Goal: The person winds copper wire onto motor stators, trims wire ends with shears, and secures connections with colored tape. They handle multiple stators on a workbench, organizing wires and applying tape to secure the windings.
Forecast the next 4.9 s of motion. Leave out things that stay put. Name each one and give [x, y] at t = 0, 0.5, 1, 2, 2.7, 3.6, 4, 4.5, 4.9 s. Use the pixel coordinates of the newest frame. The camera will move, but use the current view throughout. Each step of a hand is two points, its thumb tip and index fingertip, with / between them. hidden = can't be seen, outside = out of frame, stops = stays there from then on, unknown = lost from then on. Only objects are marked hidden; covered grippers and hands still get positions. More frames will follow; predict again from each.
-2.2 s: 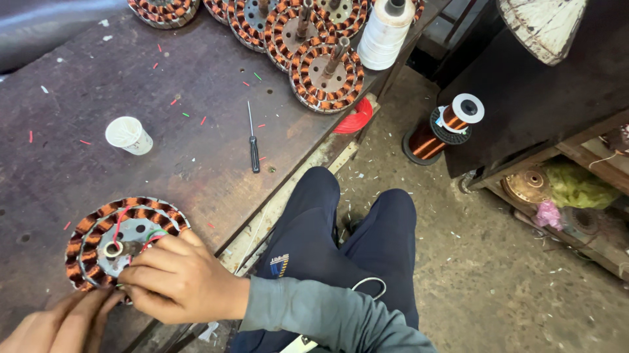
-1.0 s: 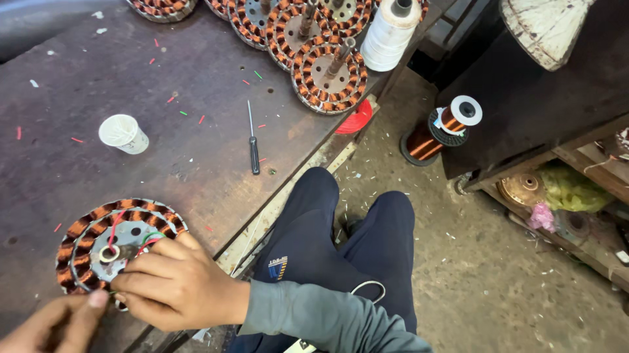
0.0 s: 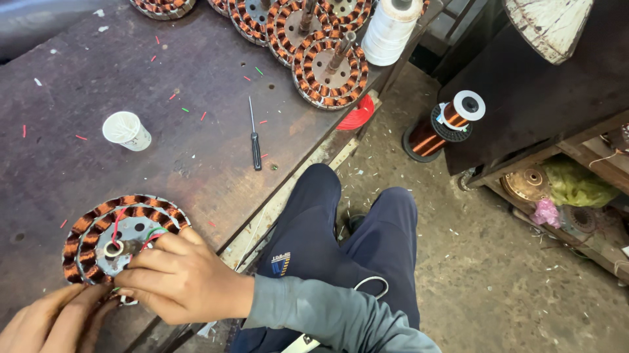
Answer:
copper-wound stator with red and green leads: [126, 245] [125, 246] [125, 243] [128, 247] [131, 252] [129, 261] [128, 272] [127, 282] [122, 302]
left hand: [104, 305]/[98, 284] [87, 327]/[106, 282] [111, 290]/[111, 297] [99, 288]/[102, 293] [113, 321]/[113, 287] [116, 317]/[109, 300] [123, 327]/[113, 322] [143, 293]/[166, 300] [122, 339]/[122, 327]
right hand: [135, 295]/[125, 282] [134, 294]/[123, 281] [131, 294]/[123, 282] [130, 293]/[126, 282] [132, 298]/[126, 287] [133, 301]/[131, 291] [138, 311]/[135, 302] [133, 332]/[132, 321] [143, 322]/[154, 307]

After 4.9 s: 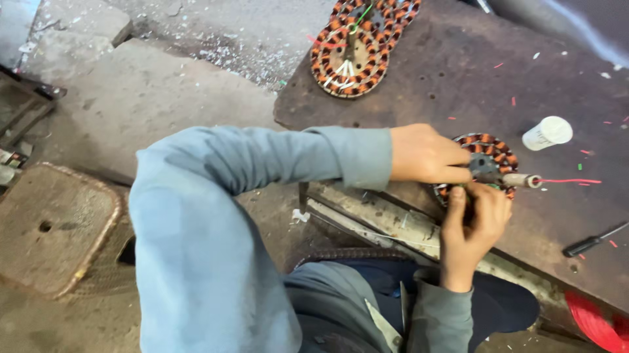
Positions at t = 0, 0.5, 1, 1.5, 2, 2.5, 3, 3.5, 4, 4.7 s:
copper-wound stator with red and green leads: [477, 171] [477, 172] [472, 171] [467, 161] [468, 161] [469, 161] [466, 165] [467, 165] [467, 165] [475, 166]
length of red wire: [570, 181] [570, 181] [546, 160] [518, 165] [519, 158] [528, 158] [535, 171] [541, 172] [543, 163] [574, 171]
left hand: [444, 177]/[460, 176] [460, 181]/[463, 168] [465, 160]/[464, 148] [458, 165]/[455, 143] [458, 161]/[463, 147] [448, 173]/[453, 165] [445, 168]/[456, 155] [446, 169]/[457, 156] [456, 162]/[466, 143] [465, 170]/[476, 150]
right hand: [455, 187]/[463, 190] [460, 190]/[464, 190] [523, 165]/[526, 156] [531, 154]/[523, 148] [547, 139]/[542, 140] [554, 146]/[547, 140] [568, 176]/[545, 167] [572, 177]/[547, 170] [572, 166]/[549, 163] [592, 181]/[566, 186]

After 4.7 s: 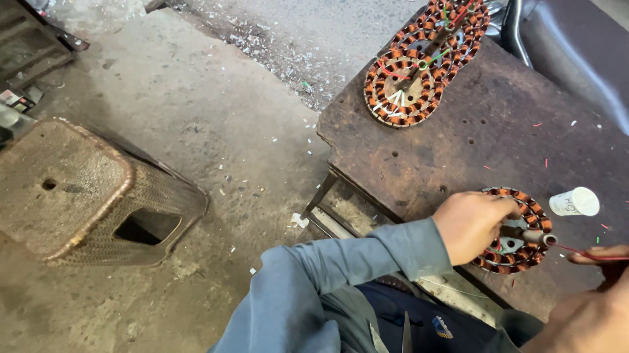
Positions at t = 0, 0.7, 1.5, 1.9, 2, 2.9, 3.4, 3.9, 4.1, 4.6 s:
length of red wire: [595, 257] [578, 247] [554, 242] [552, 236] [549, 234] [623, 258] outside outside outside [566, 240]
left hand: [495, 231]/[512, 216] [494, 225]/[508, 210] [493, 233]/[491, 217] [495, 230]/[500, 212] [493, 232]/[497, 213] [502, 232]/[506, 221] [507, 238]/[511, 216] [505, 246]/[508, 225] [505, 239]/[511, 227] [493, 243]/[505, 227]
right hand: [613, 273]/[586, 270] [600, 275]/[576, 266] [597, 240]/[570, 233] [546, 255]/[560, 245] [546, 255]/[558, 249] [578, 240]/[592, 253] outside outside outside [550, 235]/[579, 228]

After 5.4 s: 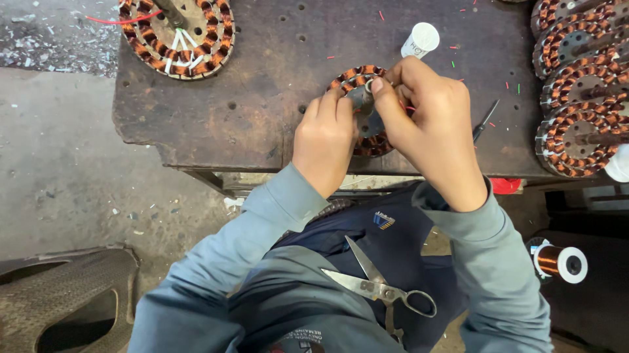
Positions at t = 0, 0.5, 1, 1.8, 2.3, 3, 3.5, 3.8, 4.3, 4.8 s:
length of red wire: [408, 107] [422, 114] [427, 112] [425, 127] [381, 139] stops
left hand: [352, 121]/[350, 100] [353, 127]/[358, 109] [348, 129]/[359, 110] [359, 130]/[358, 113] [338, 119]/[343, 113] [351, 112]/[352, 91] [354, 114]/[355, 99] [349, 121]/[350, 110] [349, 125]/[350, 112] [359, 128]/[357, 115]
right hand: [377, 82]/[390, 97] [389, 85]/[401, 97] [395, 83]/[409, 99] [391, 98]/[405, 107] [414, 74]/[409, 67] [398, 88]/[393, 75] [399, 88]/[395, 76] [399, 88]/[395, 76] [401, 89]/[395, 77] [401, 92]/[396, 82]

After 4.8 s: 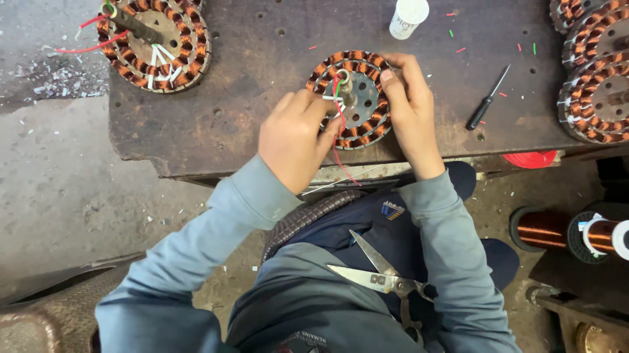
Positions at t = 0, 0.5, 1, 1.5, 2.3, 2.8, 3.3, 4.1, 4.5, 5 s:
length of red wire: [336, 149] [336, 149] [336, 149] [336, 149] [336, 149] [423, 223] [371, 226] [416, 112] stops
left hand: [337, 121]/[331, 107] [331, 122]/[338, 104] [338, 115]/[336, 102] [300, 91]/[305, 74] [364, 105]/[376, 84] [385, 115]/[396, 94] [354, 73]/[348, 56] [370, 105]/[368, 95] [366, 120]/[363, 92] [366, 126]/[364, 91]
right hand: [385, 72]/[381, 60] [385, 73]/[381, 60] [383, 73]/[381, 59] [386, 69]/[376, 58] [368, 149]/[374, 138] [412, 151]/[396, 159] [408, 184]/[408, 183] [398, 92]/[402, 89] [401, 93]/[410, 94] [427, 123]/[426, 110]

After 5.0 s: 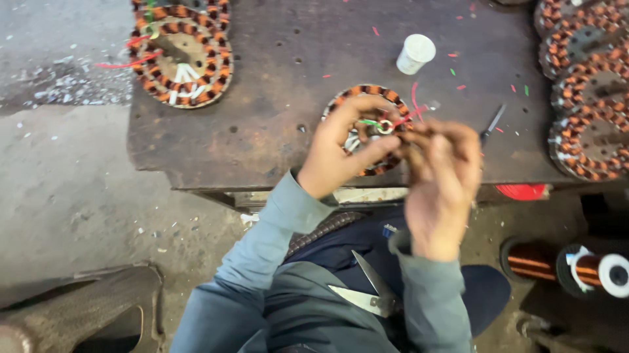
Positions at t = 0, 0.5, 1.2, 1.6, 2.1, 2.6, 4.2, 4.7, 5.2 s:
copper-wound stator with red and green leads: [366, 129] [290, 157] [184, 115] [173, 100] stops
small white scrap: hidden [343, 112] [343, 112] [343, 112] [381, 99] [439, 92] [473, 77] [473, 77] hidden
left hand: [385, 145]/[384, 114] [297, 174]/[289, 146] [189, 116]/[160, 97] [362, 141]/[354, 94] [385, 124]/[394, 98] [444, 98]/[448, 83] unknown
right hand: [440, 144]/[439, 133] [361, 240]/[367, 244] [363, 236]/[371, 240] [369, 233]/[376, 237] [371, 231]/[376, 236] [372, 224]/[377, 229] [379, 213]/[386, 217] [375, 207]/[381, 210] [370, 220]/[375, 226]

